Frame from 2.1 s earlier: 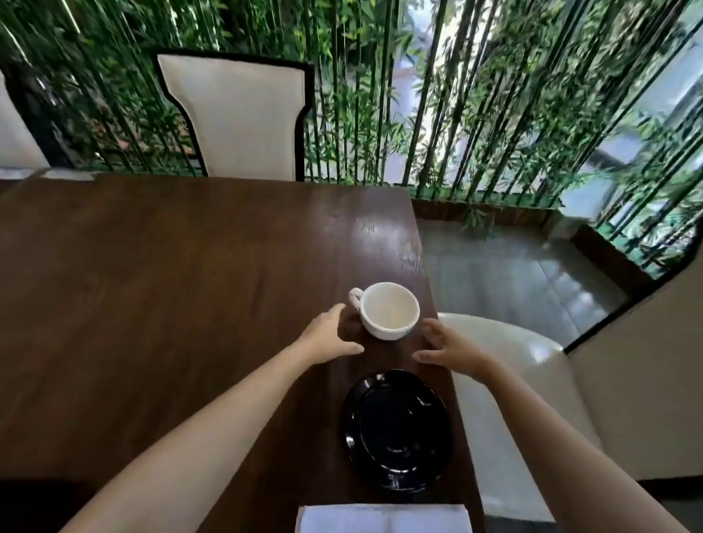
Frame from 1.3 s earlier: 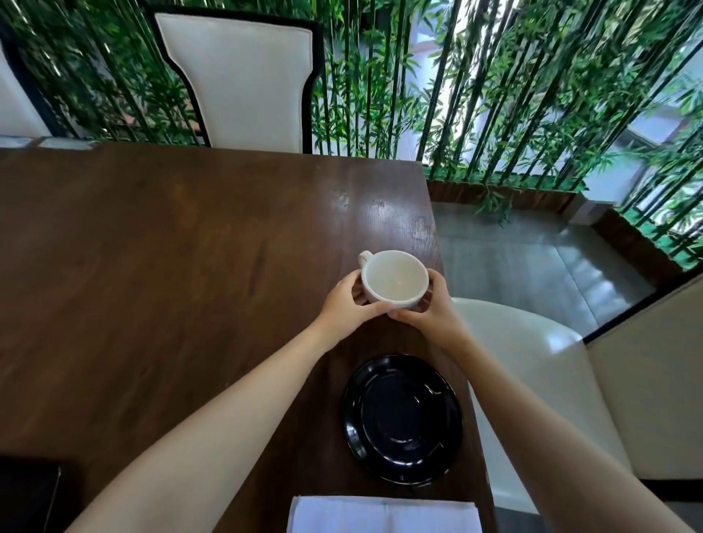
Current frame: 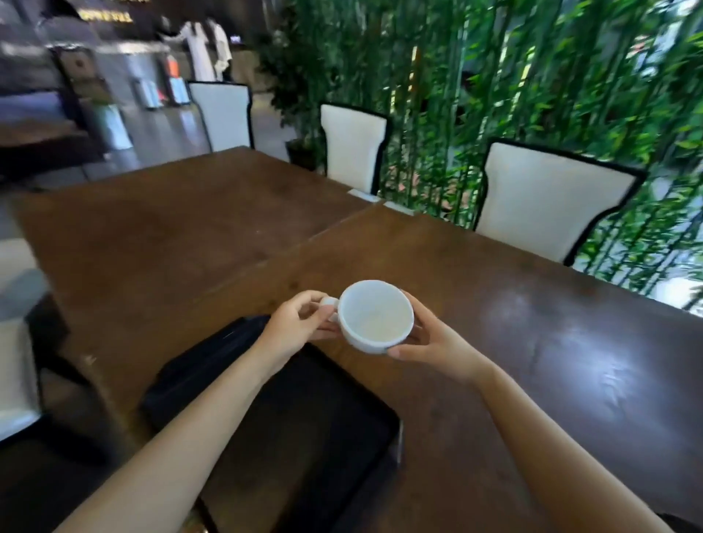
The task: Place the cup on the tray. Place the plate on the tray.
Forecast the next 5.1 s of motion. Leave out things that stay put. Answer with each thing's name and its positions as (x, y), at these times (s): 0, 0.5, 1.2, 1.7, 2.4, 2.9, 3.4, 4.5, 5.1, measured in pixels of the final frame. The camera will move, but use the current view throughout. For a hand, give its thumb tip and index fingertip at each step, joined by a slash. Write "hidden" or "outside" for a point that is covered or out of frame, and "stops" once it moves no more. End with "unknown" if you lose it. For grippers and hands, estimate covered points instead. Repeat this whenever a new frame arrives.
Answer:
white cup: (375, 315) (282, 348) (286, 359) stops
left hand: (334, 305)/(338, 305) (251, 341)/(254, 338) (256, 357)/(257, 355) (258, 330)/(255, 324) (433, 318)/(427, 302) (651, 486)/(635, 447) outside outside/(648, 518) (643, 498)/(667, 475)
right hand: (386, 358)/(388, 295) (284, 379)/(290, 334) (295, 387)/(299, 341) (322, 371)/(325, 336) (493, 383)/(495, 337) outside outside outside outside

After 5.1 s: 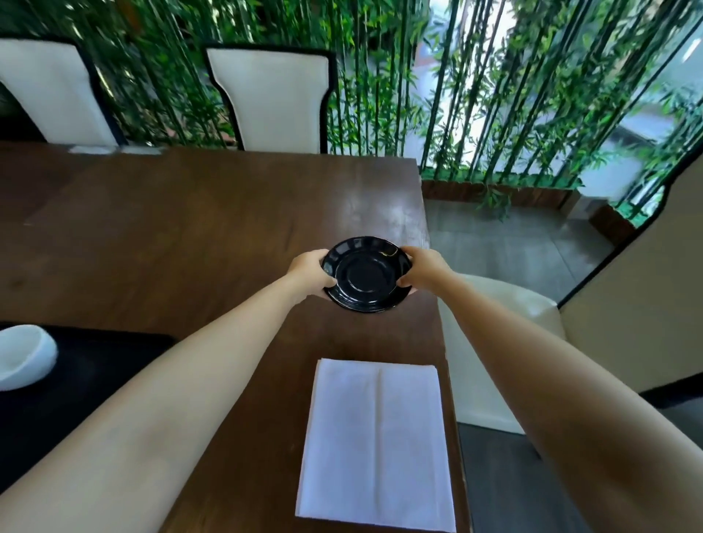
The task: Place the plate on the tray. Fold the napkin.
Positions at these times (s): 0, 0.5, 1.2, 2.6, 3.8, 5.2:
glossy black plate: (366, 274) (226, 245) outside outside outside outside
left hand: (331, 284)/(342, 262) (180, 266)/(192, 235) outside outside (40, 350)/(62, 328) (382, 424)/(371, 386)
right hand: (404, 284)/(391, 259) (268, 247)/(254, 226) outside (3, 438)/(17, 402) (111, 355)/(141, 333) (420, 381)/(421, 357)

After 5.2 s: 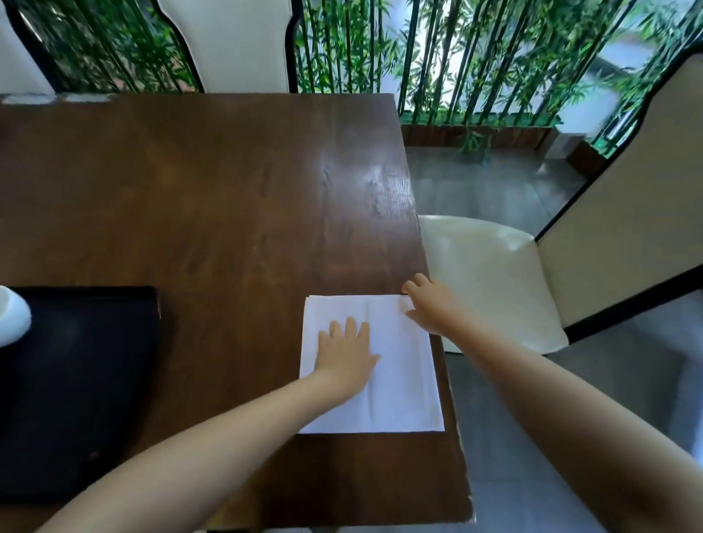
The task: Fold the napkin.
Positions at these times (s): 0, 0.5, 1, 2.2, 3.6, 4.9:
white cloth napkin: (371, 363) (354, 344) (340, 339) (318, 299) (329, 299) (322, 299)
left hand: (374, 349)/(361, 318) (358, 346)/(369, 306) (372, 377)/(368, 322) (270, 297)/(272, 292) (316, 300)/(302, 279) (307, 306)/(278, 283)
right hand: (407, 309)/(407, 288) (417, 329)/(409, 302) (418, 348)/(407, 336) (369, 262)/(368, 263) (372, 270)/(375, 265) (346, 290)/(346, 262)

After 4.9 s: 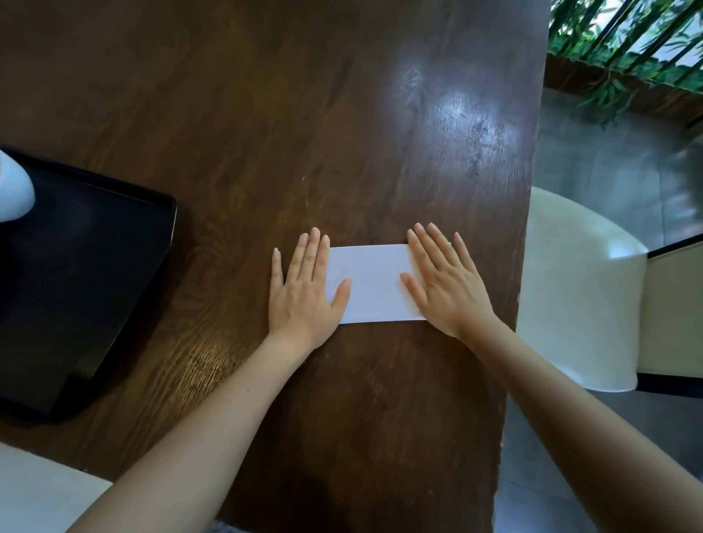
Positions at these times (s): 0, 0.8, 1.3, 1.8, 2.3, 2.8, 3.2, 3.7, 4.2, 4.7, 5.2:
white cloth napkin: (373, 284) (379, 288) (371, 297) (364, 304) (419, 242) (425, 303) (372, 292) (377, 291) (375, 290) stops
left hand: (349, 278)/(321, 235) (372, 295)/(364, 242) (420, 355)/(413, 291) (413, 357)/(412, 296) (398, 233)/(426, 198) (412, 323)/(435, 262) (322, 312)/(321, 304) (350, 319)/(331, 271) (370, 324)/(375, 283) (357, 329)/(357, 283) (354, 296)/(368, 258)
right hand: (404, 271)/(414, 231) (437, 270)/(431, 247) (447, 283)/(444, 280) (434, 290)/(430, 291) (459, 233)/(445, 202) (499, 188)/(486, 182) (451, 253)/(452, 252) (442, 279)/(440, 278) (444, 286)/(444, 279) (446, 287)/(446, 269) (434, 276)/(434, 258)

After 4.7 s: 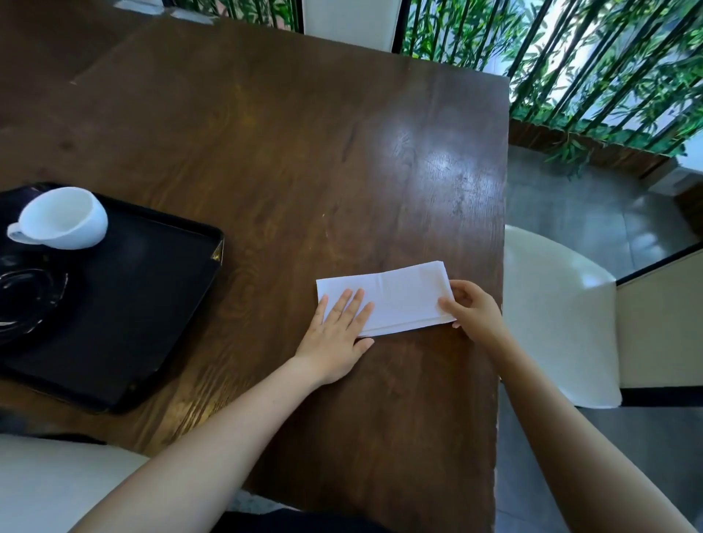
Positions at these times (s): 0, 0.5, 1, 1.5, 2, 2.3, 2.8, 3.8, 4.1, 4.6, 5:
white cloth napkin: (386, 302) (382, 300) (382, 299) (372, 300) (345, 299) (350, 301) (350, 300) (354, 306) (354, 306) (349, 307) (347, 307)
left hand: (371, 333)/(370, 296) (368, 306)/(378, 276) (371, 302)/(381, 277) (328, 287)/(341, 266) (316, 289)/(323, 273) (311, 292)/(323, 277) (314, 269)/(326, 257) (344, 297)/(338, 268) (342, 297)/(337, 267) (342, 300)/(335, 269) (351, 309)/(342, 271)
right hand: (442, 297)/(441, 284) (432, 285)/(432, 271) (424, 280)/(423, 265) (397, 281)/(399, 268) (338, 308)/(341, 291) (329, 310)/(334, 297) (313, 334)/(323, 314) (363, 305)/(378, 277) (365, 299)/(379, 271) (357, 291)/(369, 263) (356, 294)/(367, 263)

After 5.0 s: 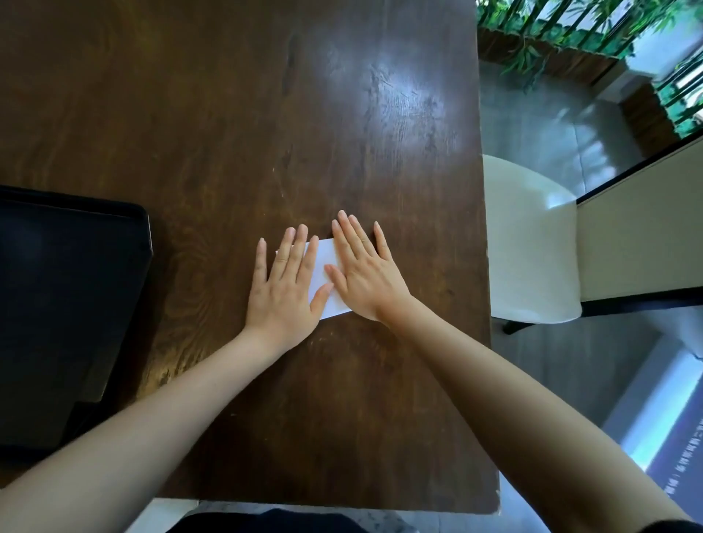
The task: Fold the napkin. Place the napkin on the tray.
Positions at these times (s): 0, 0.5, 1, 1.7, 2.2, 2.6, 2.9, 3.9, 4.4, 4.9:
white cloth napkin: (321, 279) (325, 280) (324, 275) (333, 205) (163, 259) outside (23, 311) (25, 306) (27, 299) (33, 305)
left hand: (327, 282)/(308, 238) (321, 306)/(316, 257) (330, 306)/(316, 273) (300, 208)/(314, 180) (113, 286)/(125, 264) outside outside outside/(4, 315) outside/(6, 310) outside
right hand: (329, 263)/(337, 224) (373, 298)/(352, 277) (357, 277)/(354, 270) (345, 144)/(348, 175) (166, 188)/(179, 208) (50, 309)/(55, 231) (58, 316)/(82, 249) (42, 349)/(62, 264) (35, 338)/(60, 258) outside

